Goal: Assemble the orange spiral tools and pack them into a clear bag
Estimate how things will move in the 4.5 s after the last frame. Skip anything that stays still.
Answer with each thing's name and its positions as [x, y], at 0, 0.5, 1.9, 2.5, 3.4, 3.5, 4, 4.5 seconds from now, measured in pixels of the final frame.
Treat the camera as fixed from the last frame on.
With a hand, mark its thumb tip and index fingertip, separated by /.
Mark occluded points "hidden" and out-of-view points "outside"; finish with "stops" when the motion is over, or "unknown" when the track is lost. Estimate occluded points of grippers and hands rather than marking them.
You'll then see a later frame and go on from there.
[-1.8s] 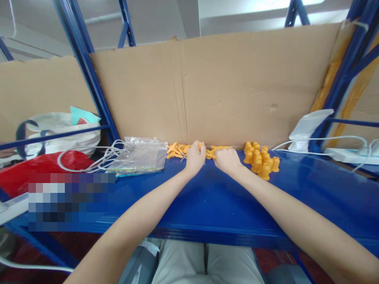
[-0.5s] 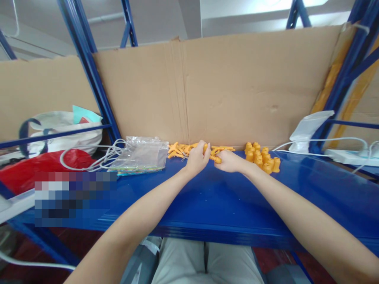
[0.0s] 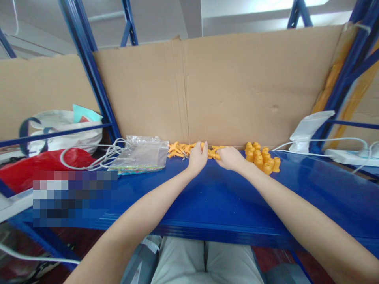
orange spiral tool: [211, 153] [212, 152] [211, 151] [231, 142] [229, 151] stops
left hand: [205, 142]/[204, 150] [206, 142]/[206, 150] [199, 141]/[197, 146] [204, 162]/[208, 163] [180, 145]/[180, 140] [173, 145]/[171, 139] [159, 155]/[151, 146] [157, 150]/[151, 139]
right hand: [217, 157]/[217, 157] [218, 155]/[219, 153] [217, 156]/[216, 150] [230, 143]/[235, 143] [222, 155]/[225, 149] [224, 154]/[226, 147] [228, 157]/[227, 148] [228, 156]/[227, 149]

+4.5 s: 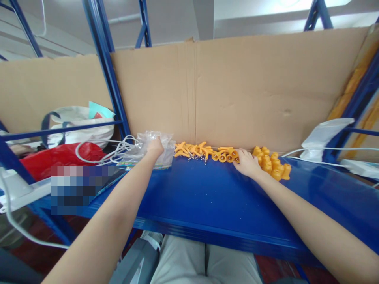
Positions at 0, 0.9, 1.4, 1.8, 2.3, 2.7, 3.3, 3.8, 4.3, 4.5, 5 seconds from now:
clear plastic bag with colorful header: [152, 149] [206, 168] [206, 167] [205, 168] [199, 165] [206, 165] [205, 165] [208, 165] [212, 162] stops
orange spiral tool: [239, 155] [237, 154] [233, 141] [238, 158] [236, 166] [234, 163] [217, 170] [211, 166] [207, 164] [206, 165] [202, 166]
left hand: [164, 149]/[158, 137] [189, 169]/[203, 164] [198, 172]/[200, 172] [224, 180]/[214, 178] [216, 176]/[211, 174] [225, 165]/[222, 171] [187, 155]/[184, 157] [186, 163]/[182, 162] [190, 164]/[186, 165] [191, 164]/[185, 164] unknown
right hand: [234, 159]/[233, 152] [232, 156]/[232, 151] [241, 143]/[239, 138] [245, 151]/[244, 148] [244, 162]/[242, 158] [238, 162]/[238, 158] [224, 174]/[220, 168] [219, 169]/[218, 166] [215, 167]/[215, 165] [213, 167]/[214, 166] [214, 170]/[212, 166]

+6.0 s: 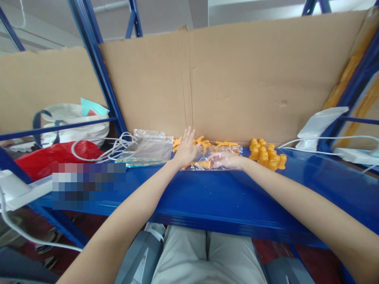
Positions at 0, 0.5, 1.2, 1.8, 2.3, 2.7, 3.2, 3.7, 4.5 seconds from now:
orange spiral tool: [227, 149] [227, 149] [227, 149] [227, 149] [227, 149] [226, 149] [228, 140] [231, 129] [231, 159]
left hand: [198, 143]/[196, 130] [200, 147]/[198, 137] [201, 152]/[198, 142] stops
right hand: [212, 167]/[208, 163] [209, 168]/[204, 164] [225, 159]/[221, 157] [234, 140]/[231, 139] [228, 148]/[226, 150] [224, 153]/[223, 153] [228, 139]/[226, 138] [235, 124]/[236, 127] [235, 156]/[237, 153]

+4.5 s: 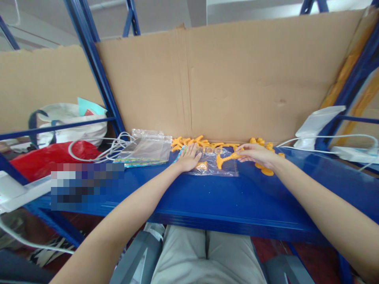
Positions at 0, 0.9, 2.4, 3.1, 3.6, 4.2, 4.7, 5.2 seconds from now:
clear plastic bag with colorful header: [208, 163] [208, 163] [209, 164] [211, 165] [214, 167] stops
orange spiral tool: [230, 158] [244, 155] [227, 162] [216, 158] [206, 158] stops
left hand: [201, 153]/[197, 144] [201, 153]/[197, 144] [202, 152]/[197, 144] [196, 143]/[194, 136] unknown
right hand: [234, 155]/[236, 152] [245, 149]/[249, 148] [232, 159]/[232, 156] [225, 160]/[223, 157] [213, 156]/[213, 156] stops

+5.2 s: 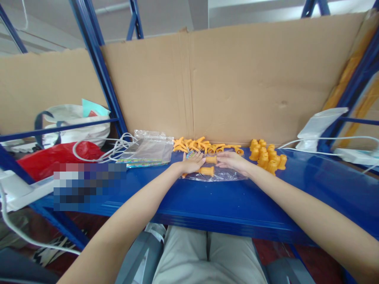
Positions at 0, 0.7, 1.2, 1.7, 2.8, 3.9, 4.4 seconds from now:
orange spiral tool: [237, 149] [237, 149] [236, 147] [237, 147] [249, 152] [228, 156] [226, 158]
right hand: [215, 159]/[213, 157] [234, 136]/[236, 139] [237, 151]/[233, 152] [235, 150]/[235, 150] [257, 154]/[255, 152] [231, 157]/[228, 157] [229, 160]/[229, 163]

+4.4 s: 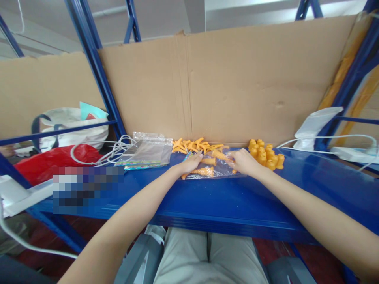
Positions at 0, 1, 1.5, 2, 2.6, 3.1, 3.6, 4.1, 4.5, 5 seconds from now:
orange spiral tool: [224, 159] [216, 160] [216, 160] [216, 159] [215, 158] [212, 159] stops
right hand: [227, 160]/[228, 163] [222, 162]/[217, 162] [230, 163]/[224, 160] [226, 161]/[230, 158] [226, 158]/[229, 155] [222, 159]/[226, 157] [221, 160]/[224, 157] [219, 161]/[221, 158] [221, 164]/[221, 158] [228, 153]/[228, 151]

